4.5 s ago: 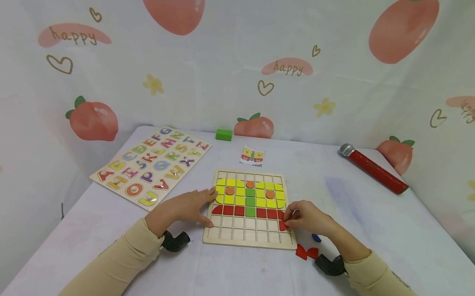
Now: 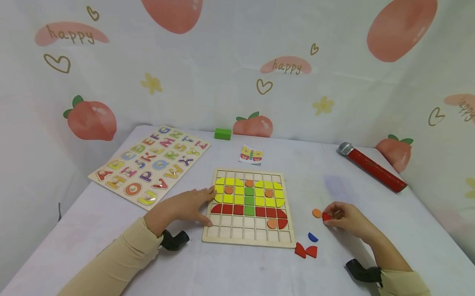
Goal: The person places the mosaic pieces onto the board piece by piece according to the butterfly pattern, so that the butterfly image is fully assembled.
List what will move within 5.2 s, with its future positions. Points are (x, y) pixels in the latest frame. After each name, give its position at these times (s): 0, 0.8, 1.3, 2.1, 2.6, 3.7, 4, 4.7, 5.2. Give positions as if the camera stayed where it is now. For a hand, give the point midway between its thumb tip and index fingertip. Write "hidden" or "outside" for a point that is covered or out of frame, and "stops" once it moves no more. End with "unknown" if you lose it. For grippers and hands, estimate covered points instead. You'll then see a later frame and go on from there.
red quarter-circle piece: (327, 216) (278, 208) (261, 220) stops
blue semicircle piece: (312, 238) (312, 238) (312, 238) (312, 238) (311, 237) (254, 216) (250, 222) (247, 223) (247, 219)
right hand: (322, 220) (273, 210) (259, 219) (276, 216) (306, 237) (252, 220) (248, 223) (243, 227) (244, 222)

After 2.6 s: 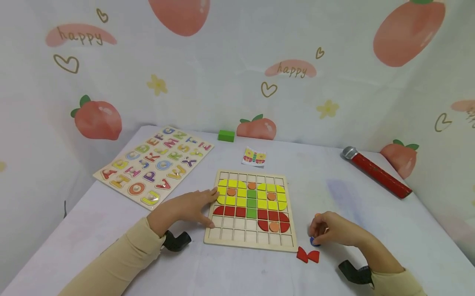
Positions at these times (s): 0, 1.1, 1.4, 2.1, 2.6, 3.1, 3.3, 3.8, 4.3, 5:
blue semicircle piece: (313, 241) (256, 219) (252, 225) (249, 225) (249, 221) stops
red quarter-circle piece: (302, 255) (302, 255) (302, 255) (302, 255) (302, 255) (302, 255) (302, 255) (302, 254) (285, 236) (239, 221)
right hand: (309, 241) (254, 222) (250, 225) (245, 229) (246, 224) (275, 228) (291, 236) (298, 256) (280, 236) (241, 221)

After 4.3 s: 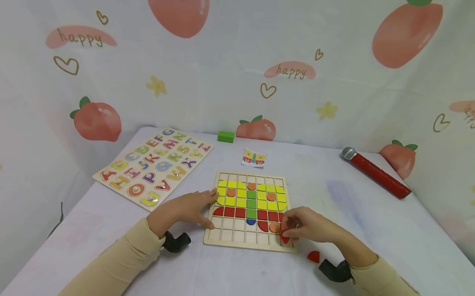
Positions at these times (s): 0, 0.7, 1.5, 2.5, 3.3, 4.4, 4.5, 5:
red quarter-circle piece: (285, 237) (239, 222) stops
orange round piece: (319, 217) (319, 217) hidden (310, 210) (235, 216) (228, 222) stops
right hand: (280, 236) (241, 222) (286, 217) (304, 211) (230, 217) (267, 229) (278, 232) (308, 256)

